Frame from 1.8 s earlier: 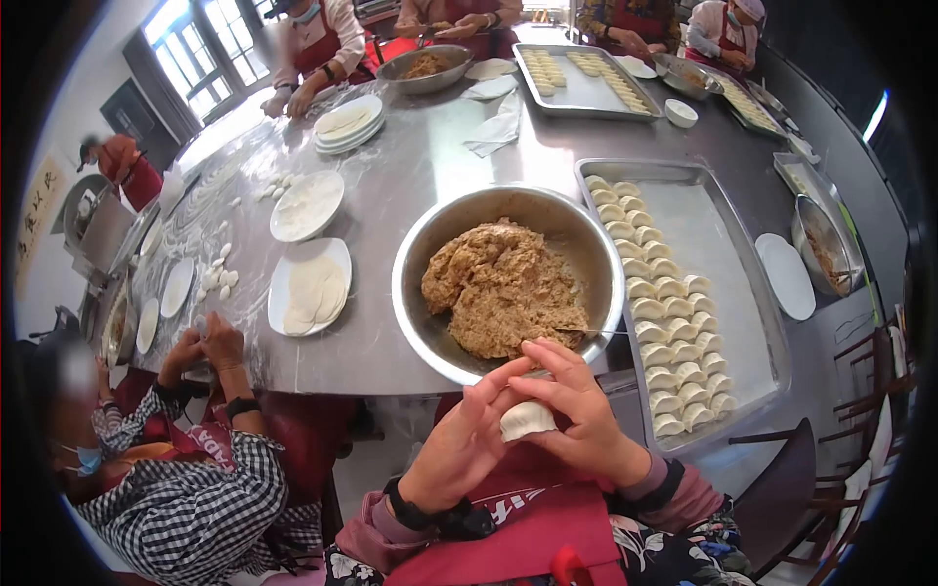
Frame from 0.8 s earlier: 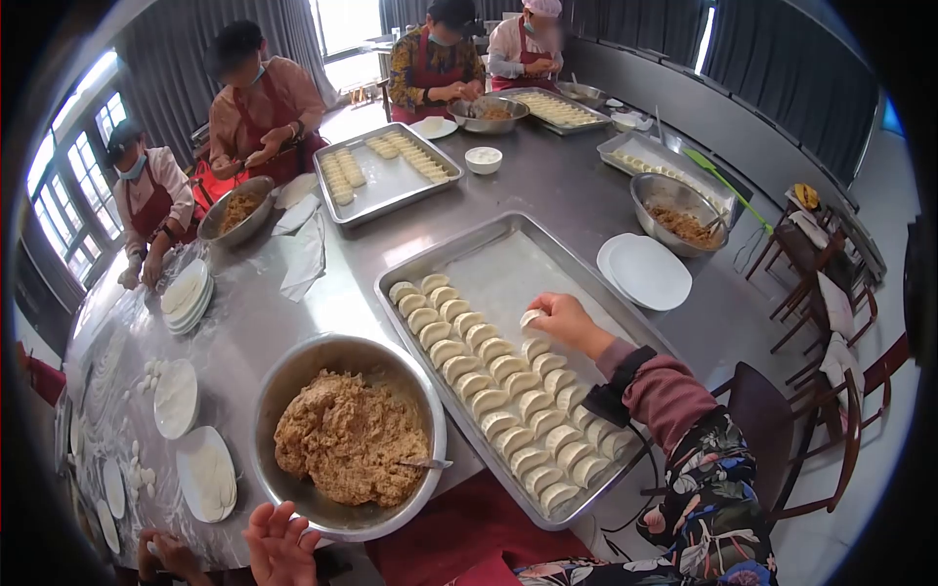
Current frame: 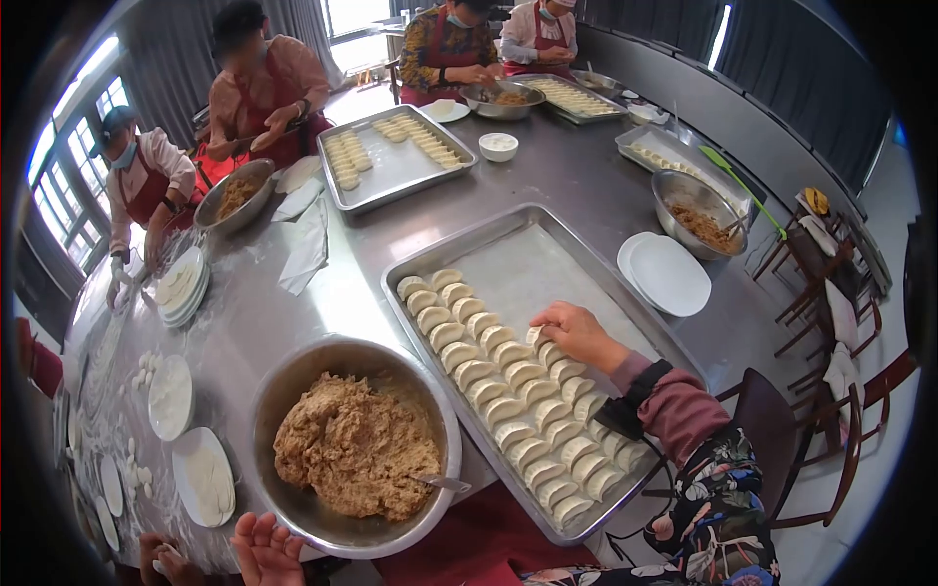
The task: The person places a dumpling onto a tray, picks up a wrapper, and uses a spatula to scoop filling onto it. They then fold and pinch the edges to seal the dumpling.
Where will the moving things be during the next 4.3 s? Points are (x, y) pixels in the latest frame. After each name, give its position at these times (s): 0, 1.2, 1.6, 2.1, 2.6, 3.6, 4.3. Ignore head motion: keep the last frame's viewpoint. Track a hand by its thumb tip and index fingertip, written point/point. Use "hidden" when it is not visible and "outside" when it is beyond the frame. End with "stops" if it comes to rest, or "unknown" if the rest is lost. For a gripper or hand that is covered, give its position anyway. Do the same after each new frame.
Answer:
left hand: (232, 542)/(250, 515) (284, 526)/(283, 516) (285, 524)/(285, 514) (284, 522)/(282, 509) (282, 522)/(280, 510) (294, 521)/(293, 509) (297, 520)/(287, 510)
right hand: (545, 330)/(535, 327) outside/(445, 578) (417, 523)/(411, 491) (433, 511)/(423, 479) (430, 512)/(420, 480) (433, 522)/(426, 491) (439, 509)/(431, 491)

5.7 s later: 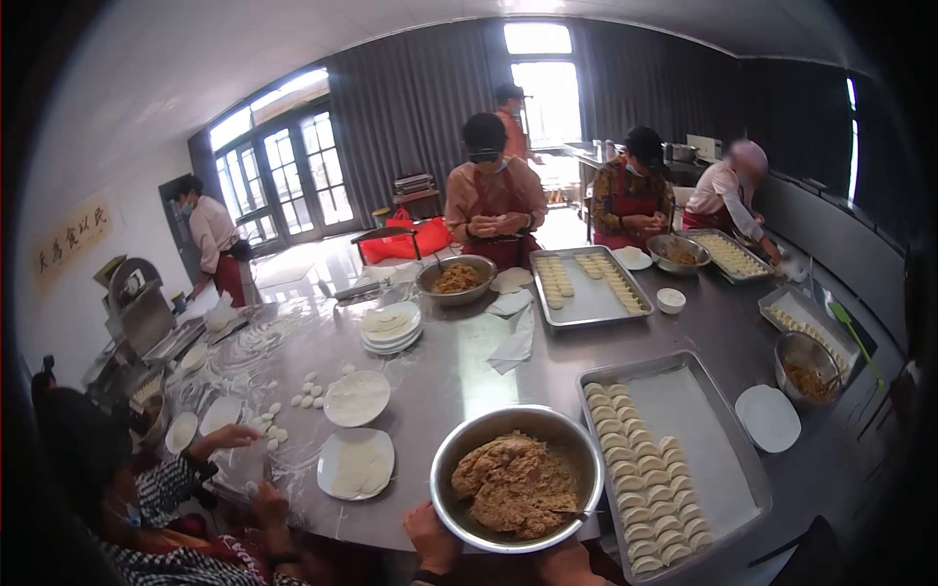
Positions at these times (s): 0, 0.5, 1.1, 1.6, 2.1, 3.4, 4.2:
right hand: (533, 563)/(535, 541) (532, 566)/(541, 535) (530, 567)/(538, 532) (502, 575)/(509, 547) (504, 564)/(506, 538) (551, 552)/(551, 534) (551, 552)/(551, 534)

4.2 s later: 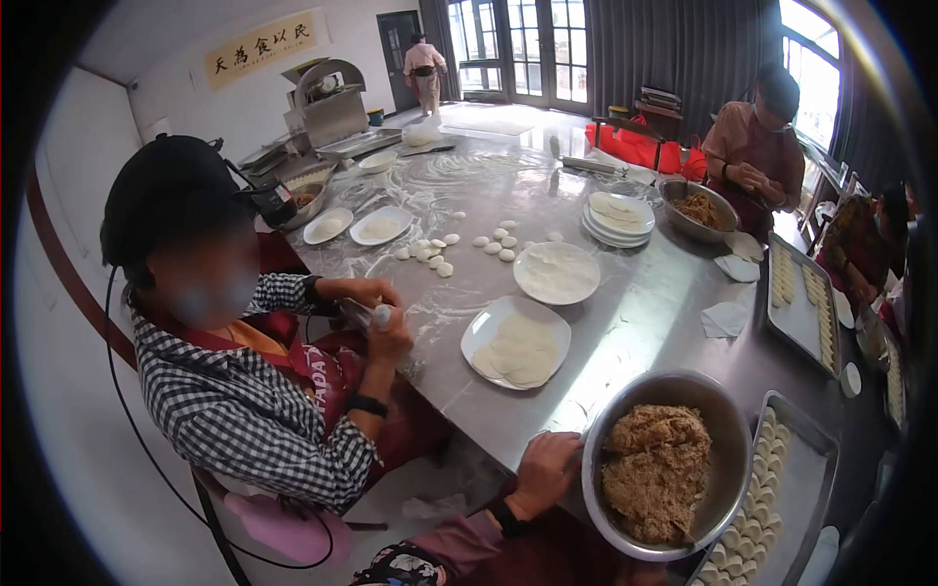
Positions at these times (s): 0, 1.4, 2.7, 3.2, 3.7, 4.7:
right hand: (624, 555)/(642, 539) (633, 548)/(645, 535) outside/(653, 584) unknown

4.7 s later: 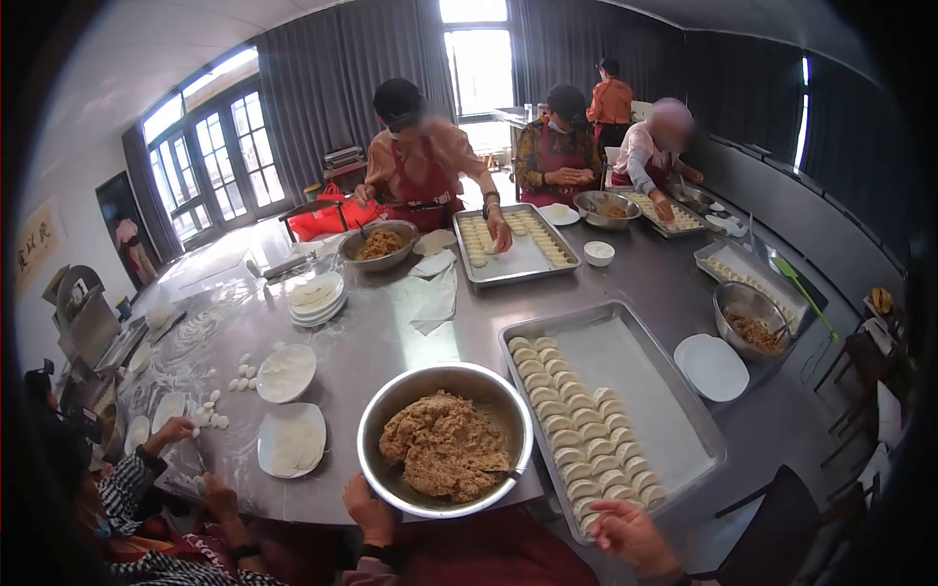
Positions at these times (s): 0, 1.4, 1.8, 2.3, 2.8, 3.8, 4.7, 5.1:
right hand: (610, 515)/(598, 504) (483, 559)/(483, 562) (466, 582)/outside outside outside unknown

